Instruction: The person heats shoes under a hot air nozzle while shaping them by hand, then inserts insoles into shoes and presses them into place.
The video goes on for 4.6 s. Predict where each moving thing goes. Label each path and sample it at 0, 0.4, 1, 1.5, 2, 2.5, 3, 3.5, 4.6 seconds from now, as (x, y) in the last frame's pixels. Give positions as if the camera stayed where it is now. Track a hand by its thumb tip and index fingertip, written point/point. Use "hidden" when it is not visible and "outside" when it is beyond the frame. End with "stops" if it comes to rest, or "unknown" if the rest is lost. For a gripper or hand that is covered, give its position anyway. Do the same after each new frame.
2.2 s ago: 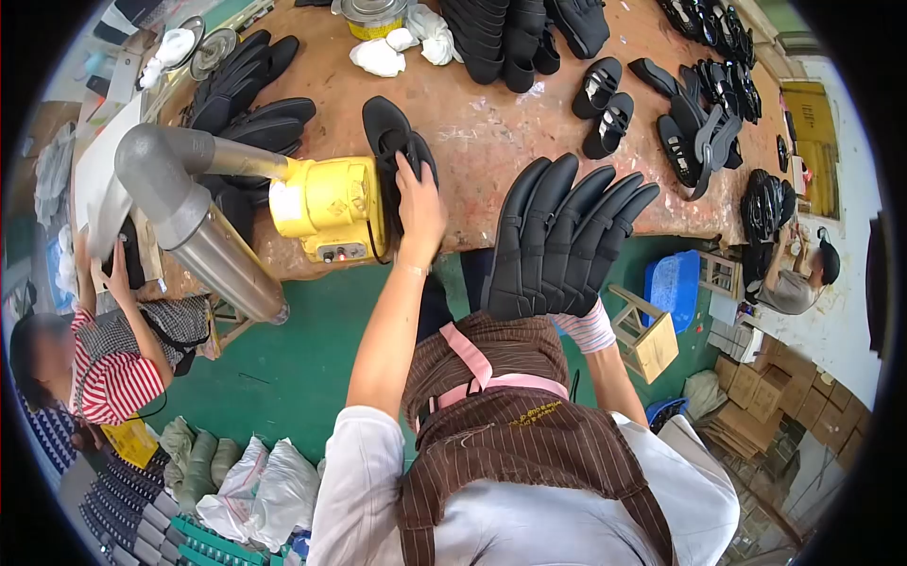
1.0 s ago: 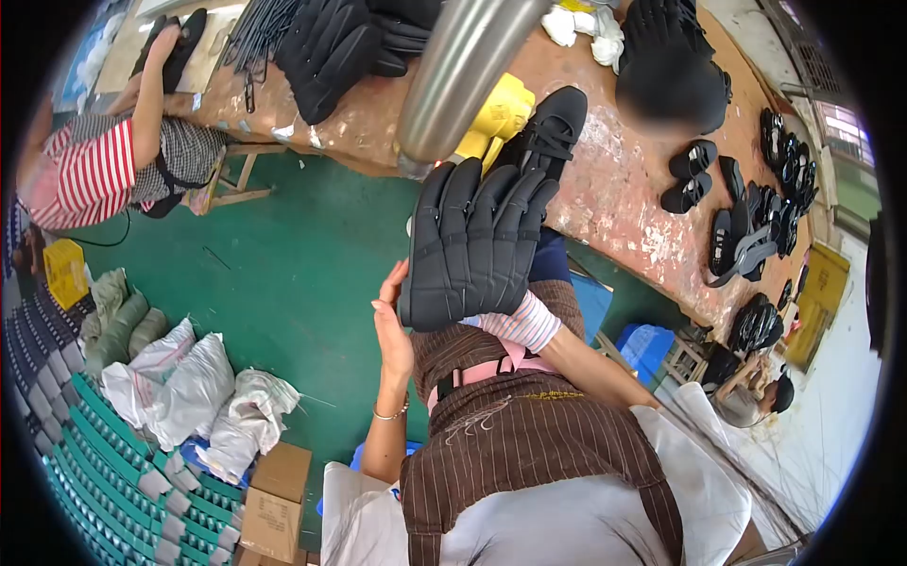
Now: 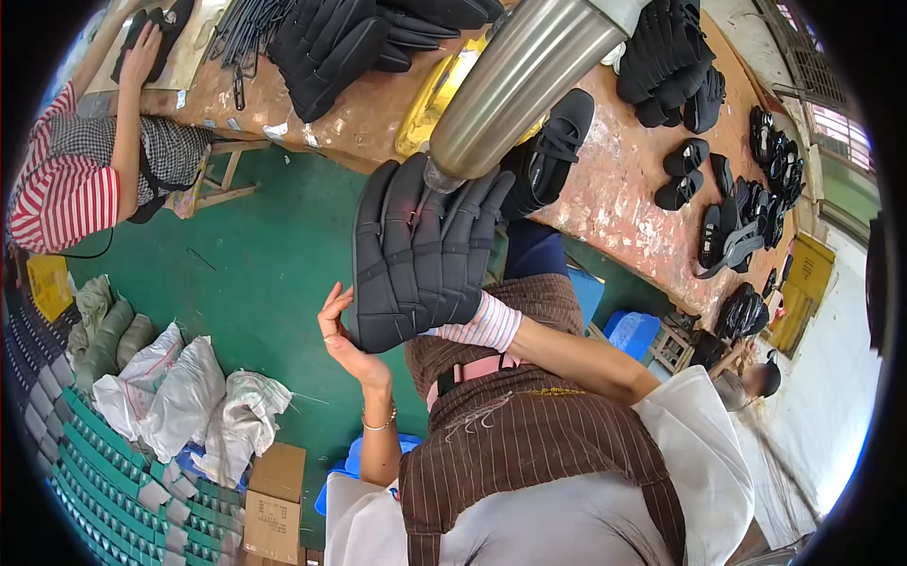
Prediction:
stack of five black shoes: (422, 255) (390, 264) (383, 281) (433, 240) (426, 233) (391, 247) (384, 261) (396, 253) (427, 250)
left hand: (323, 339)/(351, 298) (317, 362)/(340, 326) (316, 367)/(335, 337) (369, 269)/(367, 253) (355, 281)/(353, 258) (334, 327)/(338, 310) (327, 336)/(339, 318) (390, 323)/(414, 298) (409, 265)/(450, 250)
right hand: (442, 280)/(413, 281) (425, 329)/(403, 308) (418, 310)/(393, 298) (438, 256)/(413, 256) (439, 248)/(408, 249) (427, 275)/(400, 267) (428, 315)/(419, 296) (445, 322)/(457, 304) (564, 244)/(558, 226)

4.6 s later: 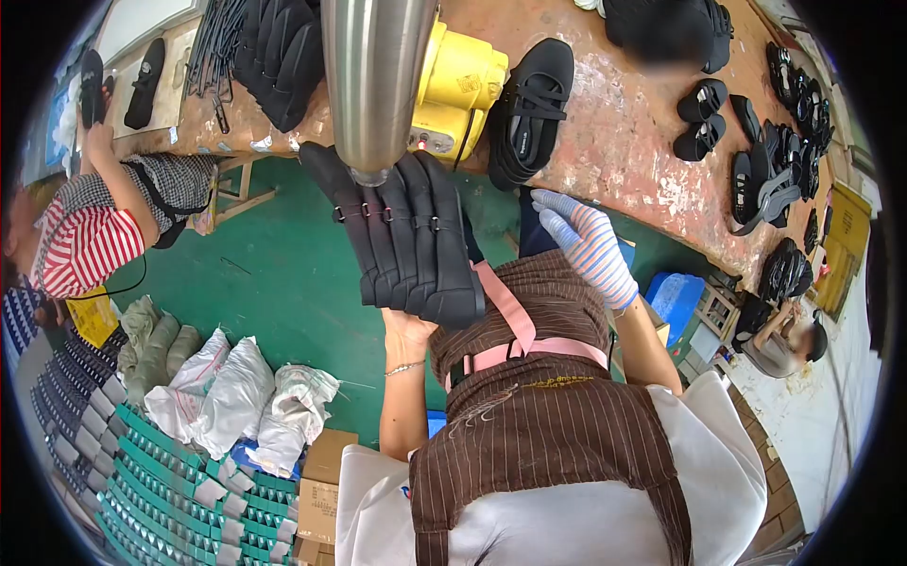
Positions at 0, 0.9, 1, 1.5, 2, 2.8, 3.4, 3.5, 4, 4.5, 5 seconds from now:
stack of five black shoes: (404, 238) (382, 263) (388, 267) (361, 301) (348, 326) (332, 393) (338, 407) (327, 400) (331, 380) (345, 329) (428, 347)
white cloth wad: hidden hidden hidden hidden outside (363, 411) (423, 445) (390, 421) (396, 365) outside outside
left hand: (386, 255)/(430, 235) (380, 276)/(434, 253) (392, 284)/(438, 266) (336, 271)/(347, 244) (363, 315)/(324, 295) (392, 372)/(357, 349) (364, 379)/(324, 361) (366, 376)/(329, 359) (351, 358)/(312, 338) (354, 364)/(368, 347) (412, 398)/(398, 354)
right hand: (544, 214)/(538, 194) (545, 221)/(540, 197) (547, 218)/(541, 194) outside outside (397, 443)/(371, 426) (426, 437)/(414, 413) (418, 438)/(405, 409) (441, 388)/(417, 368) outside (562, 257)/(512, 200)

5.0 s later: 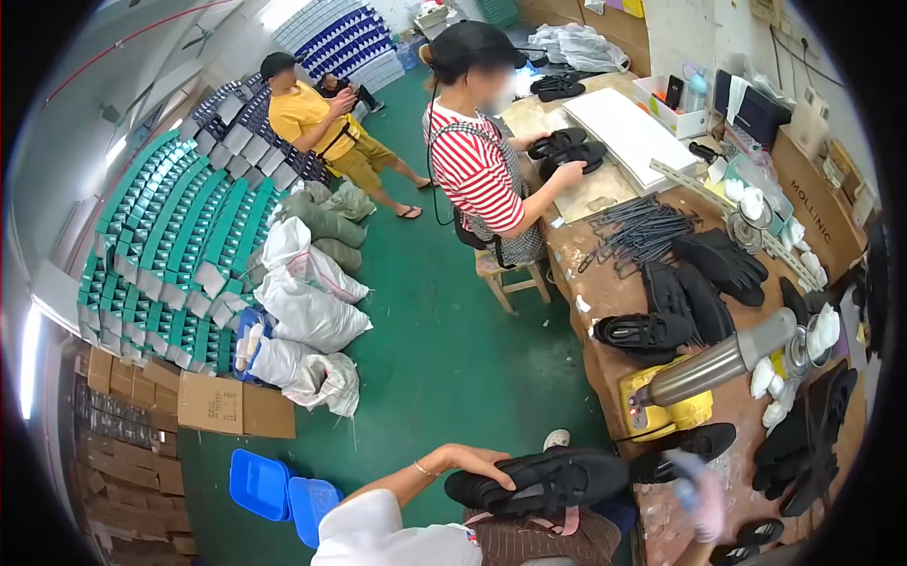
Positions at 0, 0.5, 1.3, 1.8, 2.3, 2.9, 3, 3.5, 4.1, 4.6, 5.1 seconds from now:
stack of five black shoes: (541, 483) (555, 490) (582, 454) (585, 435) (571, 429) (558, 438) (552, 435) (577, 431) (554, 418) (607, 305) hidden
left hand: (512, 488)/(510, 468) (522, 409)/(530, 445) (556, 404)/(569, 415) (564, 387)/(570, 391) (545, 385)/(556, 385) (551, 418)/(559, 422) (551, 417)/(561, 432) (572, 399)/(585, 420) (547, 388)/(560, 405) (600, 276)/(610, 293) (601, 339)/(609, 344)
right hand: (677, 484)/(679, 456) (583, 511)/(583, 485) (593, 486)/(579, 477) (595, 466)/(580, 458) (585, 459)/(569, 454) (532, 476)/(572, 463) (533, 487)/(554, 466) (659, 503)/(657, 493) (648, 497)/(649, 487) (644, 512)/(647, 504) (651, 529)/(655, 523)

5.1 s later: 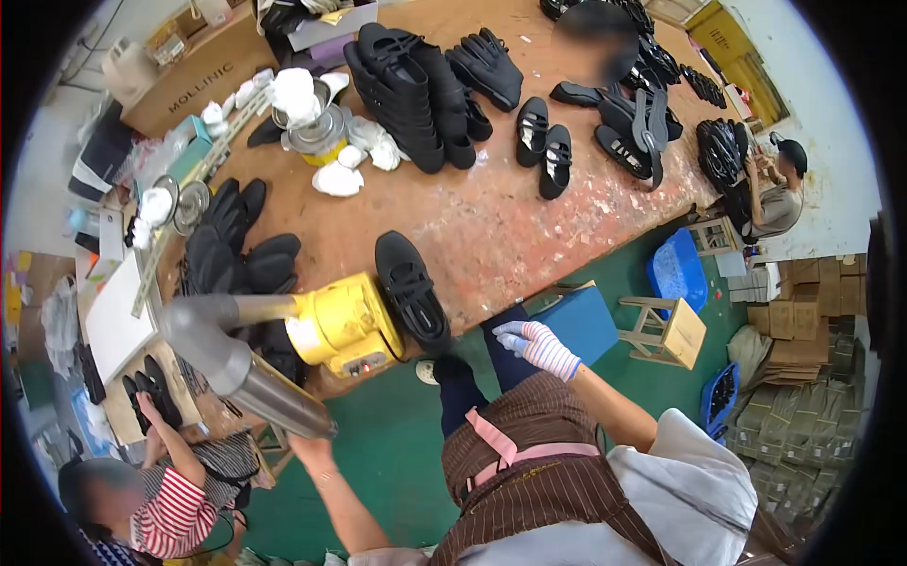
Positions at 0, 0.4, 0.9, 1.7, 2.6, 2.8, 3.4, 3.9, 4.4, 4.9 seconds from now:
stack of four black shoes: (412, 290) (411, 293) (445, 366) (381, 441) (380, 438) (383, 423) (357, 445) (370, 454) (386, 454) (396, 440)
left hand: (293, 418)/(297, 407) (438, 418)/(443, 410) (445, 416)/(417, 401) (358, 502)/(354, 485) (347, 493)/(348, 477) (355, 483)/(348, 471) (349, 512)/(341, 501) (383, 488)/(373, 478) (384, 477)/(402, 454) (393, 457)/(421, 429)
right hand: (502, 339)/(495, 331) (429, 305)/(438, 290) (476, 409)/(457, 402) (425, 458)/(409, 458) (406, 462)/(388, 456) (397, 435)/(383, 436) (396, 469)/(376, 463) (414, 469)/(418, 463) (442, 410)/(433, 403) (479, 381)/(468, 372)

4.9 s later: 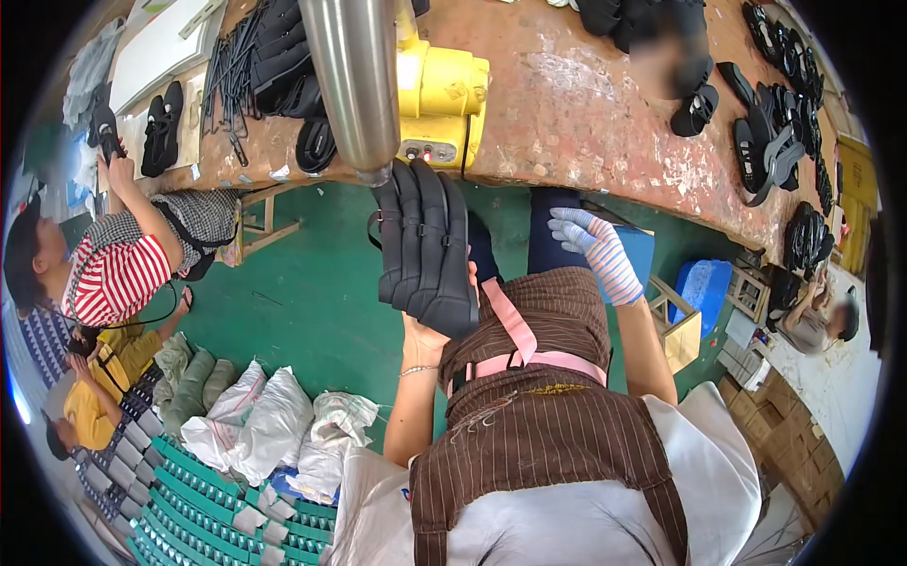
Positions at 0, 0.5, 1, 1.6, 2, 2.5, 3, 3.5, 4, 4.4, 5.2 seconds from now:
stack of four black shoes: (425, 248) (396, 231) (375, 238) (397, 287) (445, 328) (451, 283) (408, 243) (425, 249) (417, 286) (412, 270) (370, 290)
left hand: (414, 264)/(463, 248) (392, 245)/(447, 219) (381, 246)/(427, 221) (396, 323)/(418, 306) (410, 346)/(415, 327) (355, 300)/(400, 269) (327, 275)/(359, 237) (337, 277)/(367, 241) (385, 299)/(411, 273) (364, 270)/(413, 245) (332, 288)/(378, 254)
right hand: (565, 227)/(553, 213) (578, 234)/(569, 218) (566, 236)/(561, 218) (545, 238)/(540, 218) (482, 278)/(461, 247) (508, 283)/(491, 271) (466, 254)/(449, 250) (485, 255)/(464, 261) (454, 334)/(454, 310) (553, 242)/(539, 235) (567, 240)/(557, 228)

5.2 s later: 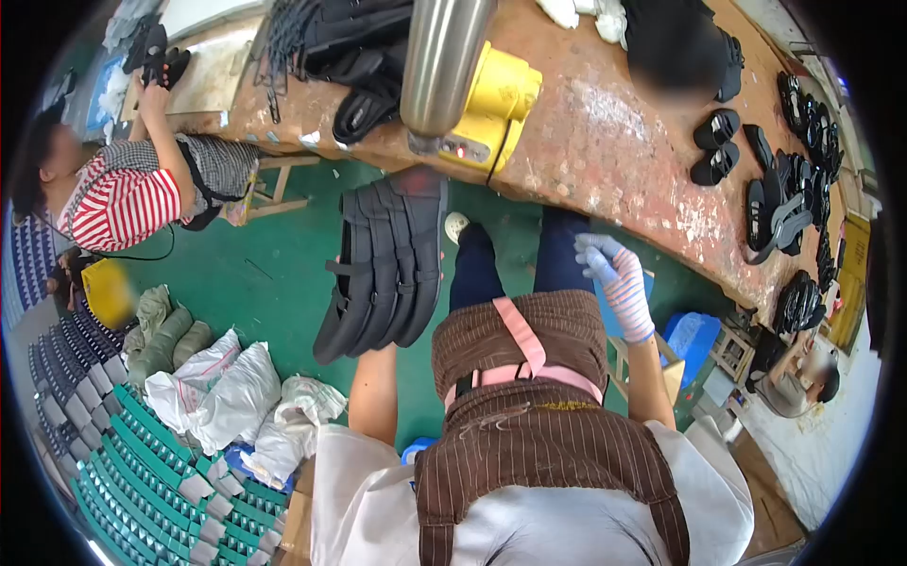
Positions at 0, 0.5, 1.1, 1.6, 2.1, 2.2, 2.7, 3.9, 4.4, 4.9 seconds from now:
stack of four black shoes: (383, 266) (275, 107) hidden hidden hidden hidden hidden hidden hidden hidden
heap of black shoes and insoles: (772, 202) (772, 202) (772, 202) (772, 202) (772, 202) (772, 202) (777, 210) (753, 194) (760, 234) (760, 234)
grey insole: hidden hidden hidden (784, 212) (784, 212) (784, 212) (784, 212) (737, 193) (759, 238) (689, 202)
black insole with white logo: hidden hidden hidden (768, 246) (768, 246) (768, 246) (768, 246) (742, 233) (752, 284) (713, 246)
left hand: (345, 256)/(399, 231) (248, 110)/(282, 86) (341, 23)/outside (446, 293)/(447, 282) (601, 229)/(596, 210) (623, 224)/(618, 205) (779, 189)/(782, 174) (732, 215)/(728, 193) (730, 247)/(738, 219) (685, 217)/(683, 206)
right hand: (587, 252)/(578, 240) (602, 262)/(596, 251) (633, 271)/(630, 258) (634, 300)/(632, 290) (683, 288)/(680, 279) (704, 290)/(701, 283) (798, 250)/(792, 249) (734, 253)/(753, 238) (746, 289)/(742, 277) (694, 256)/(715, 244)

